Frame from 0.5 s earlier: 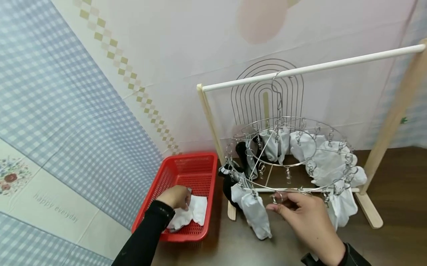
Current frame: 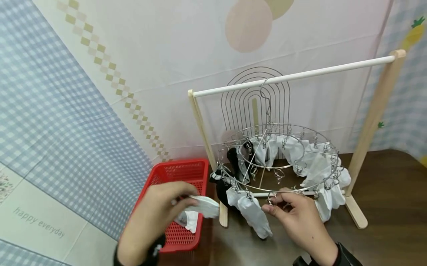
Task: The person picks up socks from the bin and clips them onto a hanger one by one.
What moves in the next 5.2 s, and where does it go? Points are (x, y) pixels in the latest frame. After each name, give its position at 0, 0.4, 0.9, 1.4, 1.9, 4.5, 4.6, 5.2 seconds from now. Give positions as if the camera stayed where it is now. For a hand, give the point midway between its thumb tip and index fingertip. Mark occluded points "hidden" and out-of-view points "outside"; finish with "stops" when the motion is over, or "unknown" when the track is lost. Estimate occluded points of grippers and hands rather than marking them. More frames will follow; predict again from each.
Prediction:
white sock: (202, 206) (265, 239) (266, 225) (267, 225) (267, 222) (254, 217) stops
left hand: (201, 200) (261, 213) (265, 208) (266, 207) (265, 205) (265, 189) (260, 188) (252, 185)
right hand: (268, 207) (269, 207) (270, 206) (271, 204) (271, 204) (270, 200) (265, 197) (256, 199)

